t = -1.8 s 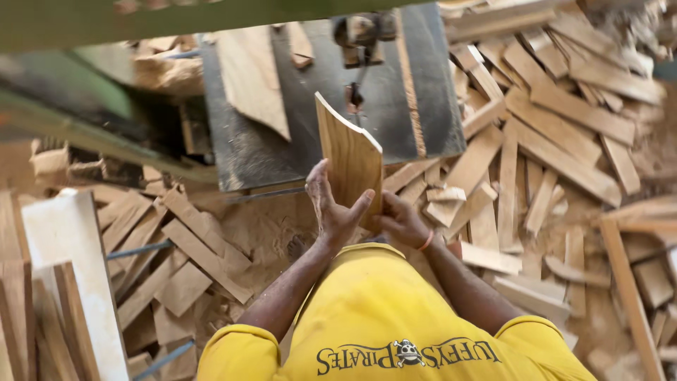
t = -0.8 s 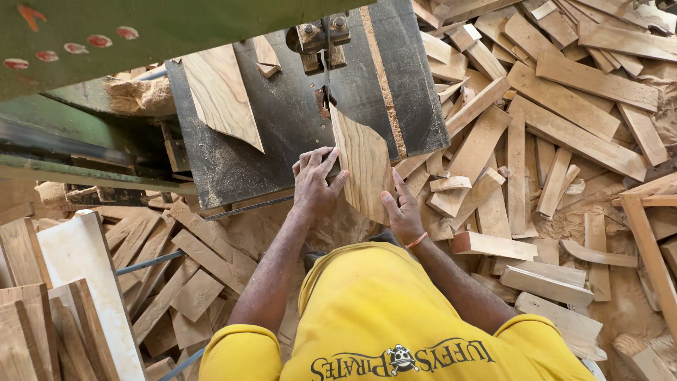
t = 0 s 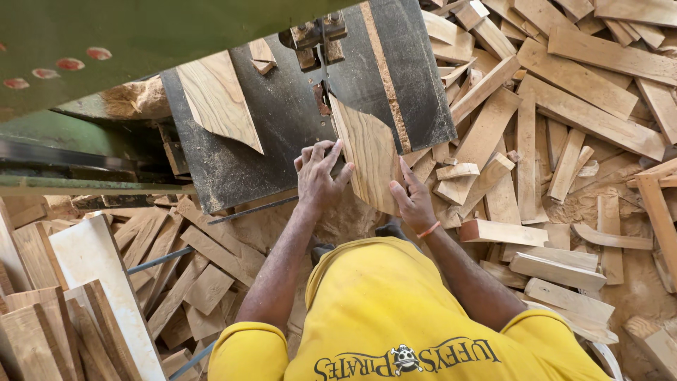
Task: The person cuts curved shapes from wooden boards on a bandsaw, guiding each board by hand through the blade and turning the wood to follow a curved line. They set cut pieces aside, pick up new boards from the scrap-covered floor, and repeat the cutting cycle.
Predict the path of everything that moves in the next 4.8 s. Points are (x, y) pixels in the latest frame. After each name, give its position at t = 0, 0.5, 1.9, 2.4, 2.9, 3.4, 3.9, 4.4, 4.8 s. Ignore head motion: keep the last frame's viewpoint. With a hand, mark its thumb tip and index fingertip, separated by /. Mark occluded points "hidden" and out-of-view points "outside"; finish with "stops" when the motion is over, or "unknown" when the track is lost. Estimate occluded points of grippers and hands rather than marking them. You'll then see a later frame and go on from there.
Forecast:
curved wooden board: (367, 155) (362, 146) (349, 142) (346, 137) (346, 132) (351, 134) (347, 125) (342, 116) (338, 113)
left hand: (352, 168)/(337, 142) (348, 160)/(332, 136) (335, 154)/(320, 132) (331, 149)/(316, 128) (329, 142)/(315, 122) (331, 143)/(316, 121) (329, 137)/(315, 116) (326, 130)/(310, 110) (332, 149)/(314, 124)
right hand: (393, 184)/(400, 159) (389, 175)/(396, 152) (374, 170)/(382, 147) (370, 164)/(380, 141) (368, 156)/(377, 134) (355, 195)/(387, 144) (349, 183)/(371, 138) (345, 173)/(365, 125) (343, 168)/(363, 120)

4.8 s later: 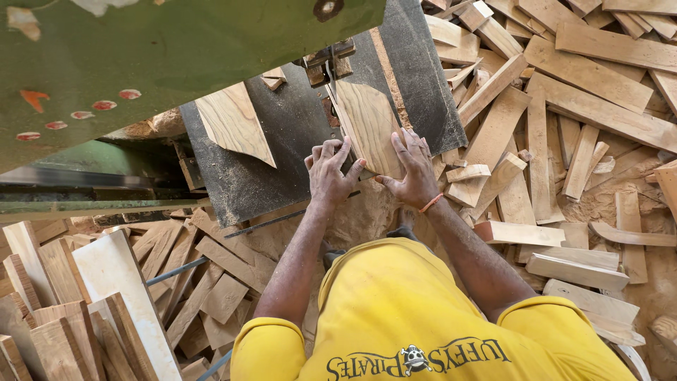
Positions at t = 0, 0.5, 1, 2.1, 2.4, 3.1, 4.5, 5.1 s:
curved wooden board: (370, 127) (366, 121) (362, 115) (359, 104) (359, 99) (357, 93) (343, 82) (343, 80)
left hand: (365, 163)/(346, 139) (362, 157)/(344, 136) (358, 151)/(340, 132) (352, 148)/(341, 133) (350, 147)/(341, 130) (309, 169)/(306, 162) (256, 177)/(253, 172) (256, 177)/(253, 172)
right hand: (375, 181)/(395, 133) (374, 175)/(392, 127) (370, 168)/(387, 119) (363, 154)/(380, 106) (359, 148)/(377, 99) (355, 141)/(375, 93) (334, 124)/(359, 78) (330, 122)/(359, 78)

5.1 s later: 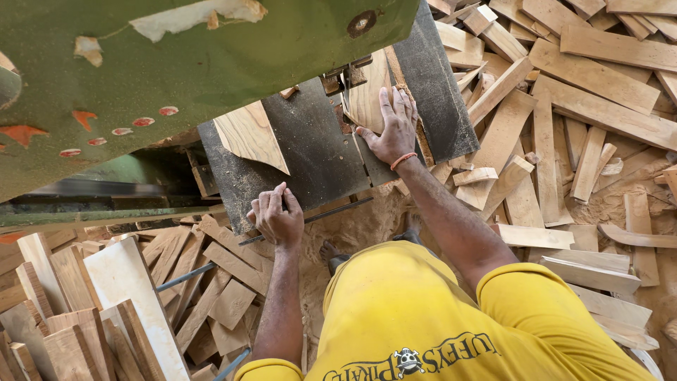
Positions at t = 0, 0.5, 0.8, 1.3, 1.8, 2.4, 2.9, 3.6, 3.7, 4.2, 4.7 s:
curved wooden board: (370, 91) (369, 90) (371, 90) (375, 90) (391, 91) (403, 84) (404, 85) (410, 82) (410, 83) (417, 84) (416, 88)
left hand: (285, 189)/(281, 184) (284, 191)/(282, 186) (285, 193)/(282, 188) (285, 195)/(283, 190) (295, 190)/(292, 184) (309, 177)/(305, 172) (308, 176)/(305, 172) (310, 176)/(307, 172) (310, 176)/(307, 173) (314, 180)/(310, 176) (312, 182)/(310, 178)
right hand: (357, 132)/(386, 88) (353, 132)/(386, 90) (351, 133)/(386, 92) (349, 136)/(390, 98) (413, 116)/(387, 65) (428, 95)/(396, 56) (426, 97)/(393, 58) (425, 107)/(395, 56) (425, 109)/(395, 57) (426, 114)/(402, 62) (422, 121)/(408, 63)

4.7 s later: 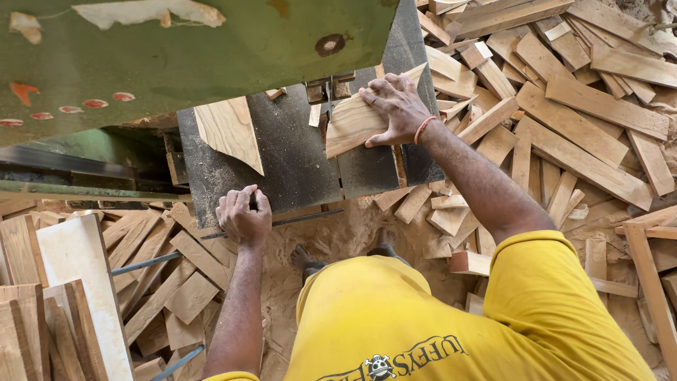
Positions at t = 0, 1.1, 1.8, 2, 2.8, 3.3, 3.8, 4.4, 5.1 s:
curved wooden board: (367, 116) (362, 121) (380, 87) (385, 114) (406, 110) (404, 112) (402, 110) (402, 108) (402, 116)
left hand: (254, 191)/(253, 187) (252, 196)/(249, 191) (250, 197)/(248, 192) (252, 195)/(250, 191) (280, 183)/(279, 179) stops
right hand: (370, 148)/(362, 92) (357, 155)/(368, 98) (357, 119)/(376, 70) (387, 145)/(387, 87) (415, 138)/(411, 87) (410, 141)/(414, 90) (404, 142)/(419, 90) (403, 141)/(423, 91) (416, 150)/(417, 100)

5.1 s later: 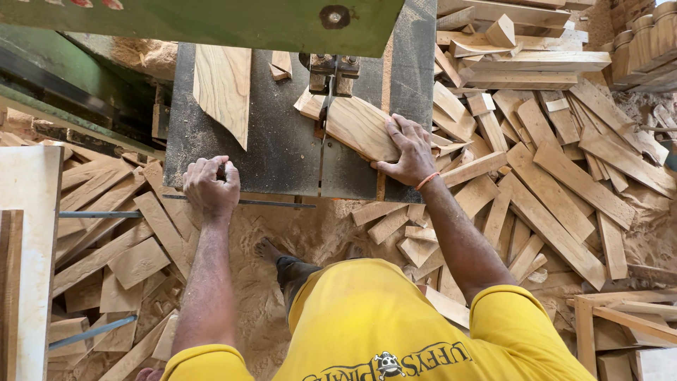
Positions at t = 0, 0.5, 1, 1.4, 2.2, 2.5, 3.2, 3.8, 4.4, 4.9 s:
curved wooden board: (369, 130) (370, 132) (368, 134) (350, 139) (336, 123) (340, 132) (325, 141) (317, 141) (307, 143) (298, 145)
left hand: (225, 164)/(226, 160) (226, 163)/(227, 158) (225, 163)/(226, 157) (209, 170)/(209, 164) (194, 165)/(194, 161) (190, 162)/(190, 156) (190, 164)/(190, 159) (186, 164)/(186, 159) (179, 162)/(179, 158) (173, 165)/(173, 161)
right hand: (374, 168)/(387, 119) (372, 169)/(388, 125) (370, 172)/(386, 130) (346, 178)/(370, 138) (319, 158)/(353, 127) (324, 167)/(359, 133) (310, 176)/(347, 146) (297, 175)/(338, 148) (282, 177)/(325, 154) (271, 177)/(313, 157)

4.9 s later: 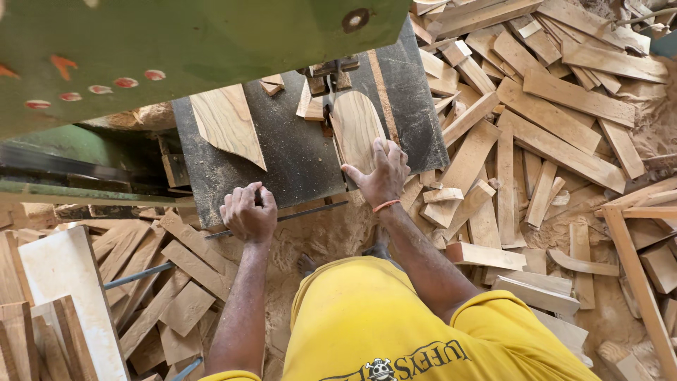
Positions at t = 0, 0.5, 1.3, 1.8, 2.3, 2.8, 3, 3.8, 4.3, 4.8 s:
curved wooden board: (360, 134) (346, 135) (336, 131) (330, 130) (329, 126) (335, 131) (335, 132) (335, 120) (336, 118) (333, 114)
left hand: (259, 188)/(257, 184) (253, 193)/(251, 190) (247, 195)/(247, 191) (246, 192)/(245, 188) (247, 194)/(246, 190) (250, 195)/(248, 191) (252, 193)/(250, 189) stops
right hand: (343, 171)/(376, 141) (325, 168)/(363, 142) (312, 163)/(352, 140) (306, 163)/(345, 141) (303, 157)/(342, 136) (333, 180)/(358, 163) (332, 181)/(357, 164) (329, 165)/(355, 149) (332, 160)/(356, 143) (332, 156)/(356, 138)

